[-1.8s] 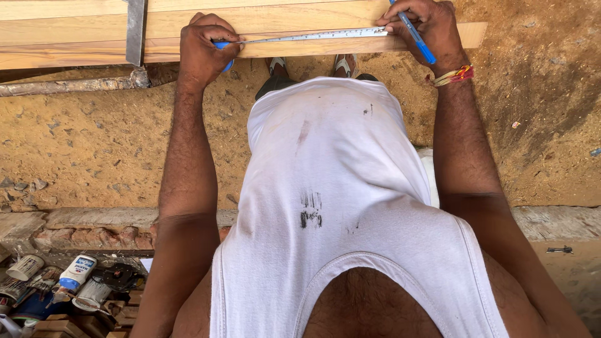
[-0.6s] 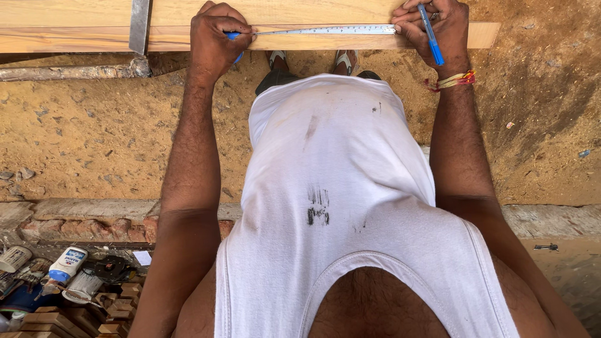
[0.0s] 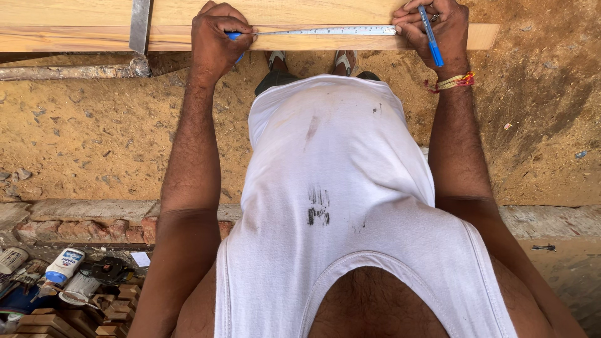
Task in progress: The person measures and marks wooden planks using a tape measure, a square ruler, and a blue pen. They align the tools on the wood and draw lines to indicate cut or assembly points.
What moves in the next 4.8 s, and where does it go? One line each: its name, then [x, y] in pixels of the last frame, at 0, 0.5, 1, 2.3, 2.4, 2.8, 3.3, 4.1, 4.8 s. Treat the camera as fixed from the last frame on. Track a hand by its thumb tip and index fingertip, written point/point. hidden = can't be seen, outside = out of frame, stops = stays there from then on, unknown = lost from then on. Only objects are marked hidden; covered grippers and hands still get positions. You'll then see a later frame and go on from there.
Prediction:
blue tape measure: [234, 39] [217, 36] [207, 20] stops
metal try square: [140, 23] [140, 23] outside [389, 19] [398, 20] [393, 22] [394, 27] [395, 31] [398, 30]
blue pen: [430, 35] [458, 34] [462, 37] [455, 73] [456, 75] [449, 77] [432, 76] [421, 63] [416, 51]
left hand: [256, 33]/[250, 33] [235, 27]/[229, 5] [202, 1]/outside [338, 66]/[354, 56] [345, 67]/[361, 59] [337, 67]/[357, 58] [345, 67]/[355, 60] [347, 68]/[356, 63] [352, 67]/[356, 62]
right hand: [399, 21]/[407, 9] [425, 7]/outside [435, 16]/[448, 8] [444, 51]/[450, 45] [443, 54]/[450, 47] [438, 57]/[441, 50] [410, 59]/[410, 52] [402, 52]/[406, 38] [396, 55]/[397, 51]

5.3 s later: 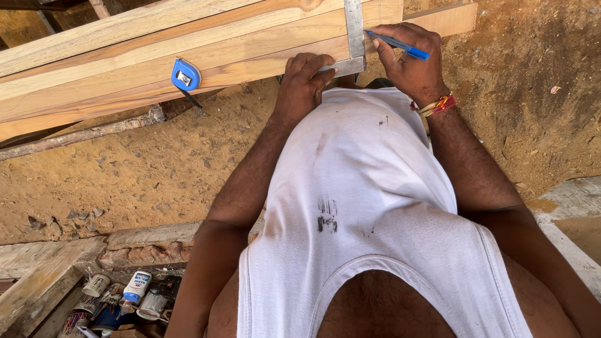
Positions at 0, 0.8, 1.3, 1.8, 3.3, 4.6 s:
metal try square: [356, 39] [356, 41] [357, 34] [358, 28] [325, 35] [314, 38]
blue pen: [398, 45] [375, 9] hidden hidden [403, 74] [364, 46]
left hand: [333, 78]/[336, 70] [333, 77]/[335, 66] [330, 78]/[337, 73] [331, 81]/[338, 73] [303, 86]/[313, 81] [297, 91]/[303, 81]

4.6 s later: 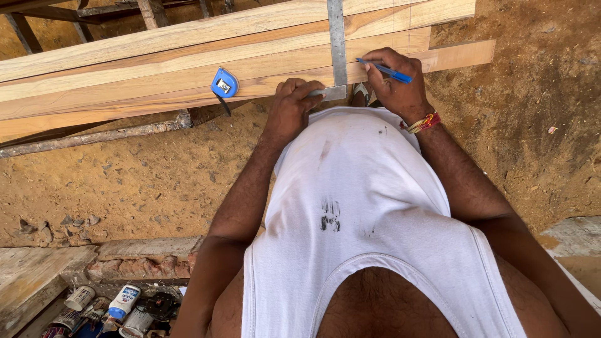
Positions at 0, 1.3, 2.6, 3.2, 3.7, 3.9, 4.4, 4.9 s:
metal try square: [338, 61] [341, 63] [339, 64] [329, 68] stops
blue pen: [384, 70] [366, 98] [388, 87] [393, 84] [390, 85] [387, 84] [382, 84] [377, 83]
left hand: [318, 106]/[324, 98] [321, 103]/[326, 97] [312, 102]/[324, 95] [302, 108]/[315, 100] [305, 105]/[317, 99] [302, 107]/[317, 101] [303, 107]/[314, 102] [308, 107]/[315, 98]
right hand: [366, 65]/[366, 59] [352, 95]/[354, 82] [370, 89]/[367, 74] [376, 80]/[375, 68] [373, 82]/[372, 70] [370, 83]/[369, 72] [365, 83]/[364, 72] [360, 83]/[358, 71]

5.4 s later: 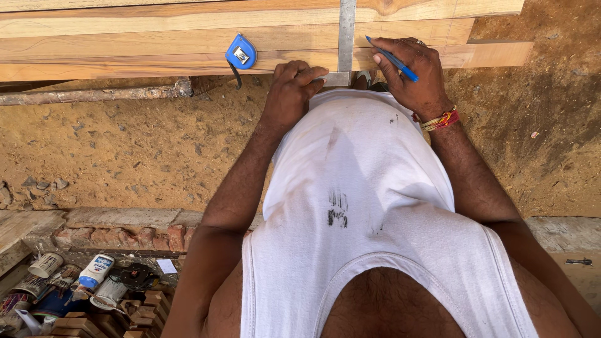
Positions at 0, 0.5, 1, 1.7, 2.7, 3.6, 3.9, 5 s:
metal try square: [346, 47] [346, 48] [345, 48] [347, 49] [346, 45] [345, 46] [343, 47] [292, 118]
blue pen: [393, 59] [393, 50] [387, 58] [379, 68] [410, 39] [377, 75] [367, 87] [337, 137]
left hand: [318, 89]/[325, 80] [318, 87]/[325, 81] [318, 89]/[325, 82] [315, 85]/[326, 80] [316, 82]/[327, 76] [315, 82]/[325, 77] [313, 83]/[322, 76] [262, 125]/[261, 123]

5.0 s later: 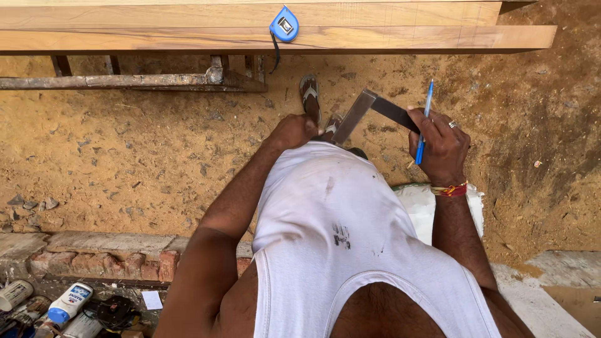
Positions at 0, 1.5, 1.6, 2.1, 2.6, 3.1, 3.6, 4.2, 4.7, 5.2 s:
blue tape measure: [285, 25] [285, 25] [285, 25] [285, 25] [285, 25] [285, 25] [285, 25] outside [179, 5] [163, 25]
metal try square: [379, 105] [272, 77] [269, 65] [256, 34] outside outside hidden hidden outside outside
blue pen: [424, 122] [337, 88] [338, 81] [328, 59] outside outside outside outside outside outside
left hand: [318, 127]/[315, 127] [270, 95]/[271, 95] [269, 94]/[270, 90] [254, 93]/[260, 91] [215, 93]/[212, 93] [208, 156]/[209, 156] [191, 162]/[194, 163] [77, 132]/[75, 129] [144, 152]/[148, 146] [125, 57]/[148, 69]
right hand: [414, 127]/[412, 107] [319, 99]/[335, 70] [315, 92]/[335, 65] [318, 66]/[329, 44] [294, 2]/outside outside outside [297, 0]/outside [164, 9]/outside outside

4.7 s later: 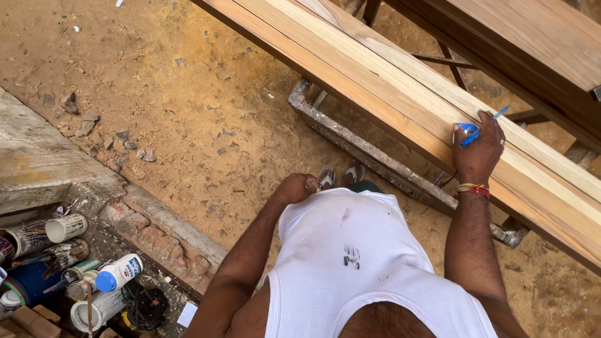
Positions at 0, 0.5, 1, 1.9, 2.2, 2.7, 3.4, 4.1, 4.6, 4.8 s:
blue tape measure: [467, 131] [436, 130] [436, 130] [431, 107] [396, 117] [370, 63] outside outside outside outside
blue pen: [484, 127] [459, 106] [454, 108] [442, 109] [416, 126] [432, 97] outside outside outside outside
left hand: [317, 191]/[318, 185] [369, 118]/[358, 124] [363, 110]/[346, 118] [400, 140]/[427, 85] [393, 136]/[430, 81] [358, 82]/[394, 50] outside outside outside outside
right hand: [457, 128]/[480, 112] [438, 98]/[451, 100] [429, 102]/[444, 105] [419, 102]/[432, 100] [397, 111]/[407, 109] [406, 88]/[421, 88] outside outside outside outside

